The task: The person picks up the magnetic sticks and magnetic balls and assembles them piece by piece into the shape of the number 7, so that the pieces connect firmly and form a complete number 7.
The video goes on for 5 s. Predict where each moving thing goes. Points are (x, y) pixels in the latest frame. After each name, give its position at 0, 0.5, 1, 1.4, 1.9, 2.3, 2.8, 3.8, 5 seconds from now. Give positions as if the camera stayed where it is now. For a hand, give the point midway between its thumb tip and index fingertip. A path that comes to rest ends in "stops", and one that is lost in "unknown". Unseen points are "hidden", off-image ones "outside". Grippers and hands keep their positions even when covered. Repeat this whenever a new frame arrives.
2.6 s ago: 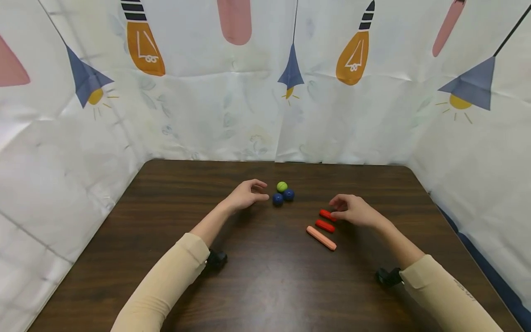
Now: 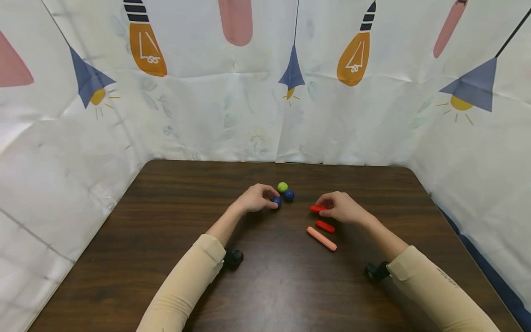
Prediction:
short red magnetic stick: (319, 209) (308, 208) (298, 206) (291, 207) (288, 207) (287, 206) (285, 206) stops
right hand: (311, 212) (300, 211) (289, 210) (282, 211) (280, 210) (283, 208) (286, 205) (284, 194) (281, 195)

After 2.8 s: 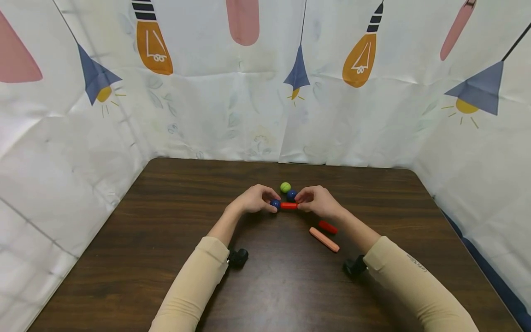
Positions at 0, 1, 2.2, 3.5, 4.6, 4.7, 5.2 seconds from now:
right hand: (289, 205) (287, 194) (284, 195) (292, 197) (294, 197) (295, 197) (305, 201)

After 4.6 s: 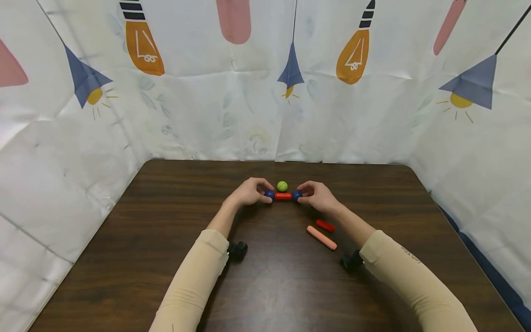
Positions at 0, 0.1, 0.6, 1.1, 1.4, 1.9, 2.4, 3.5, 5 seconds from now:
short red magnetic stick: (324, 226) (324, 226) (324, 226) (324, 226) (324, 226) (325, 226) (325, 224) (323, 222) (303, 214)
right hand: (290, 196) (292, 196) (301, 200) (314, 211) (318, 218) (320, 225) (320, 228) (316, 225) (292, 217)

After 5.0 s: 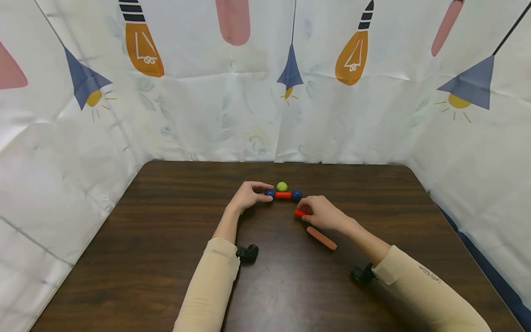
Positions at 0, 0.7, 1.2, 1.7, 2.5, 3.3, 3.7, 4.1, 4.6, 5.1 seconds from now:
short red magnetic stick: (303, 215) (288, 219) (286, 223) stops
right hand: (292, 218) (278, 222) (275, 225) (274, 226) (280, 226) (295, 222) (299, 225) (301, 230) (303, 236) (306, 238)

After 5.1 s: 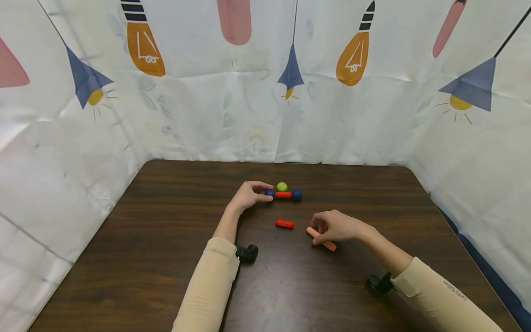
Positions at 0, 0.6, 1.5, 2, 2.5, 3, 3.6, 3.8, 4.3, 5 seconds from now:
long peach magnetic stick: (321, 239) (322, 238) (316, 228) (311, 222) (307, 218) (304, 214) (302, 211) (301, 211) (299, 211) (297, 210)
right hand: (306, 238) (312, 240) (304, 229) (300, 221) (297, 216) (295, 212) (292, 209) stops

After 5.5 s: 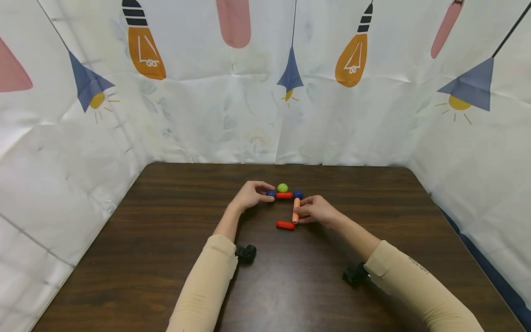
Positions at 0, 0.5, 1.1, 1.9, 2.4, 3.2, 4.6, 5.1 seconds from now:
left hand: (266, 195) (266, 194) (266, 194) (265, 194) (258, 186) (273, 214) (277, 228) (276, 231)

